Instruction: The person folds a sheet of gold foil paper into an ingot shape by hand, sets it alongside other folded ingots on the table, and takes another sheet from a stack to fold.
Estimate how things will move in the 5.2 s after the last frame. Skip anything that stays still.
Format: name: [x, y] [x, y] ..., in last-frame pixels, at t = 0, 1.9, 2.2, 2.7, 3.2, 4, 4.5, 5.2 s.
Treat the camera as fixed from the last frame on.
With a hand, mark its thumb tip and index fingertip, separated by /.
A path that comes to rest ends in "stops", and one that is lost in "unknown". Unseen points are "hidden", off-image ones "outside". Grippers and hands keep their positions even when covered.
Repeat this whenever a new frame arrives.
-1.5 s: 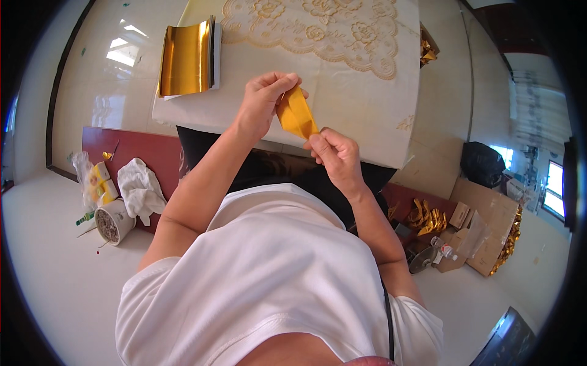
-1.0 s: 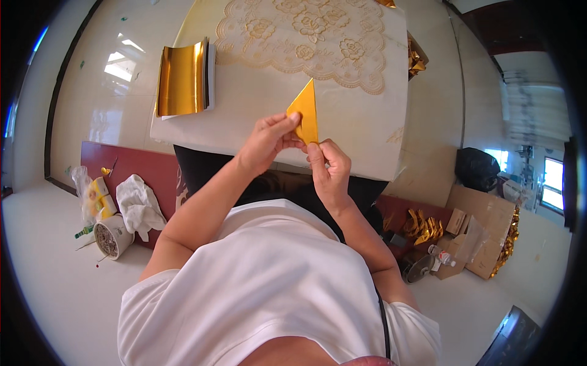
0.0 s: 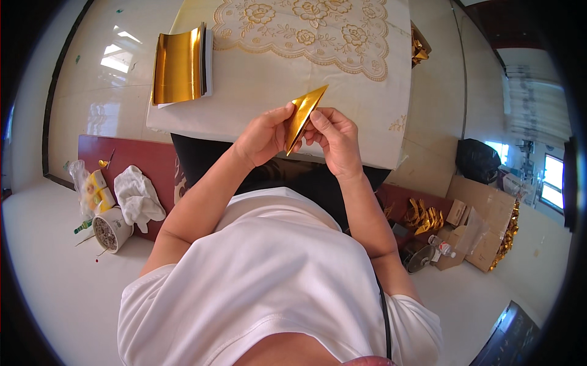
gold foil paper ingot: [302, 114] [305, 99] [305, 101] [299, 111] [303, 118] [308, 113] [311, 96] [305, 115]
left hand: [288, 101]/[310, 114] [275, 108]/[285, 89] [275, 107]/[283, 89] [278, 102]/[282, 94] [283, 103]/[290, 91] [288, 96]/[289, 83] [283, 105]/[288, 90] [291, 100]/[289, 95]
right hand: [315, 114]/[308, 114] [330, 116]/[334, 105] [327, 115]/[330, 105] [318, 114]/[319, 112] [323, 113]/[326, 99] [329, 109]/[336, 90] [332, 109]/[341, 93] [320, 115]/[321, 106]

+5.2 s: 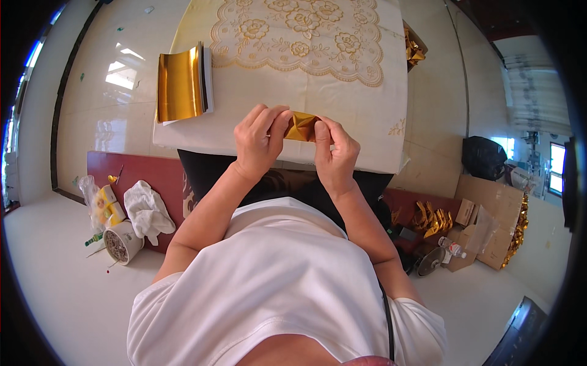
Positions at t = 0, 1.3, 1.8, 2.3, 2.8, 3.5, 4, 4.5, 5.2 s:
gold foil paper ingot: [302, 126] [306, 122] [310, 116] outside outside outside outside outside outside
left hand: [287, 113]/[286, 108] [284, 108]/[271, 129] [283, 107]/[270, 125] outside outside outside outside outside [318, 218]/[342, 192]
right hand: [317, 125]/[318, 116] [331, 118]/[337, 102] [337, 111]/[335, 93] [366, 111]/[370, 101] [370, 126]/[370, 122] [372, 129]/[372, 124] [371, 128]/[371, 122] [344, 105]/[345, 92] [194, 113]/[184, 93]

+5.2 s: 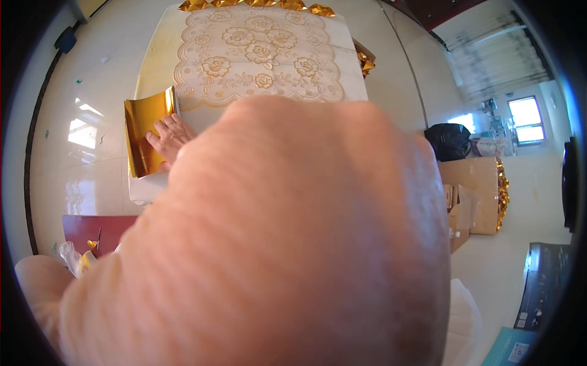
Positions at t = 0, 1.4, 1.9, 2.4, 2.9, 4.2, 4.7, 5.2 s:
gold foil sheet with white back: [149, 131] [146, 130] [147, 131] [156, 134] [149, 129] [279, 152] [280, 128] [279, 130]
left hand: [330, 240]/[347, 208] [313, 314]/[320, 276] [204, 235]/[219, 214] [146, 171]/[145, 163] [159, 171]/[146, 152] [265, 209]/[275, 169] [263, 168]/[269, 154] [262, 153]/[247, 119]
right hand: [166, 164]/[153, 143] [159, 171]/[155, 145] [163, 167]/[160, 153] [178, 160]/[180, 154] [180, 132]/[179, 131] [295, 153]/[301, 126] [303, 156]/[306, 131] [296, 144]/[305, 134]

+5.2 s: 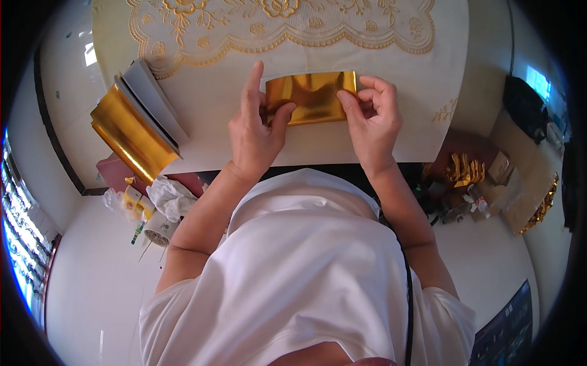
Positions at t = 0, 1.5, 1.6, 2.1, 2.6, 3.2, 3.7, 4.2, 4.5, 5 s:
gold foil sheet with white back: [311, 97] [308, 93] [307, 94] [310, 72] [312, 70] [306, 74] [307, 76] stops
left hand: [289, 104]/[261, 63] [281, 103]/[279, 90] [283, 102]/[280, 90] [304, 88]/[312, 75] [297, 95]/[307, 76] [278, 105]/[301, 97] [273, 111]/[299, 104] [251, 122]/[268, 112] [280, 114]/[285, 98] [289, 111]/[292, 94]
right hand: [341, 93]/[358, 81] [335, 87]/[342, 86] [336, 84]/[341, 83] [322, 76]/[324, 73] [308, 91]/[318, 70] [338, 94]/[331, 83] [331, 113]/[315, 98] [362, 110]/[351, 98] [341, 106]/[343, 93] [330, 103]/[334, 83]

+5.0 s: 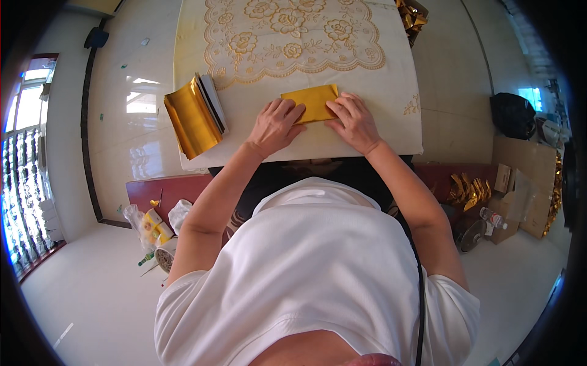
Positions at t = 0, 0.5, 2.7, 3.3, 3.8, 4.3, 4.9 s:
gold foil sheet with white back: [310, 103] [311, 101] [330, 112] stops
left hand: [300, 127]/[301, 111] [303, 119]/[302, 111] [316, 120]/[303, 120] [315, 120]/[301, 119] [316, 121]/[300, 120] [311, 120]/[302, 120] [309, 118]/[301, 112]
right hand: [329, 123]/[329, 104] [329, 121]/[327, 106] [350, 121]/[357, 124] [349, 121]/[357, 124] [350, 121]/[358, 126] [350, 120]/[358, 126] [350, 119]/[360, 121]

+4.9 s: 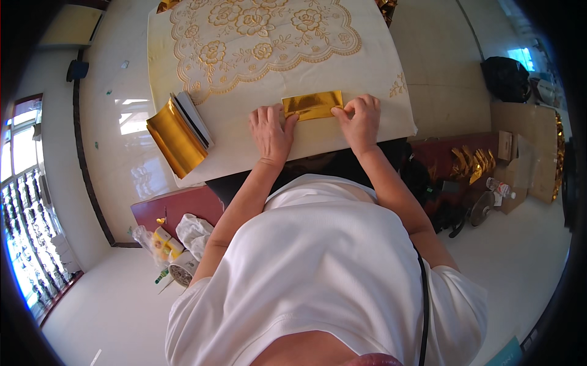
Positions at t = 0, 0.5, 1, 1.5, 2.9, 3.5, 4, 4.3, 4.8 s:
left hand: [293, 116]/[283, 112] [298, 125]/[296, 116] [294, 114]/[292, 109] [292, 111]/[285, 111] [303, 120]/[311, 105] [309, 131]/[308, 104] [326, 145]/[310, 100] stops
right hand: [336, 110]/[346, 111] [335, 118]/[337, 107] [336, 109]/[339, 103] [335, 105]/[344, 102] [323, 106]/[321, 102] [318, 128]/[317, 104] [314, 126]/[314, 101] [319, 122]/[328, 96] [318, 128]/[320, 101]

